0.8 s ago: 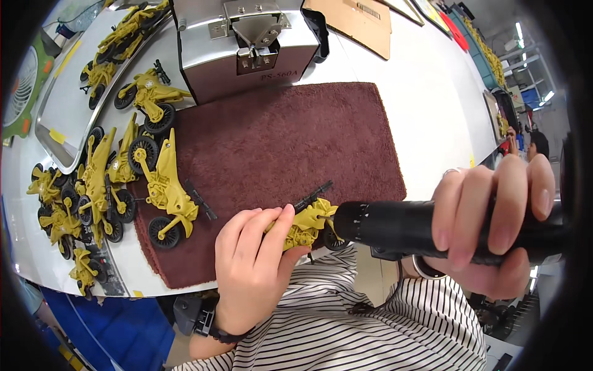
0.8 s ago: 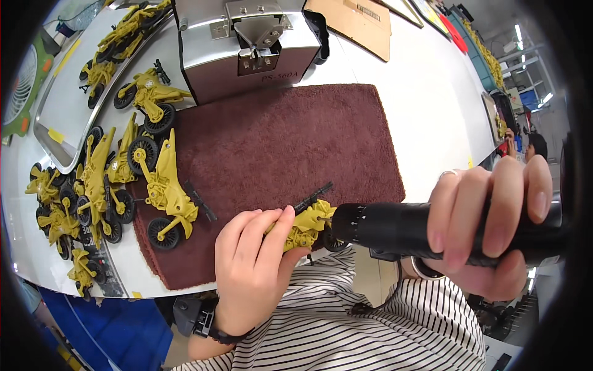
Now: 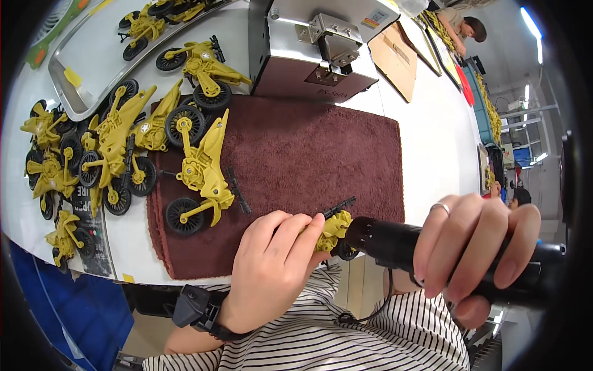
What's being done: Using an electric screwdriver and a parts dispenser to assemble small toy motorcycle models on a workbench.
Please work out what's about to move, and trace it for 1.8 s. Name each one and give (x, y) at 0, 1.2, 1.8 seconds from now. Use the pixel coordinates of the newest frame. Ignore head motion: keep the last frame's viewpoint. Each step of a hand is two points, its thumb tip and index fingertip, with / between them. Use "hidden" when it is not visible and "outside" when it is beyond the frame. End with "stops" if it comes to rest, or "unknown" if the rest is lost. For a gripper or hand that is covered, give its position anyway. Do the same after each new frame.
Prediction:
black electric screwdriver: (449, 256) (432, 235) (480, 240)
yellow toy motorcycle: (327, 233) (324, 231) (313, 281)
left hand: (315, 257)/(318, 220) (315, 257)/(316, 222) (297, 288)/(295, 285)
right hand: (454, 309)/(505, 258) (489, 262)/(513, 215) (510, 258)/(522, 222)

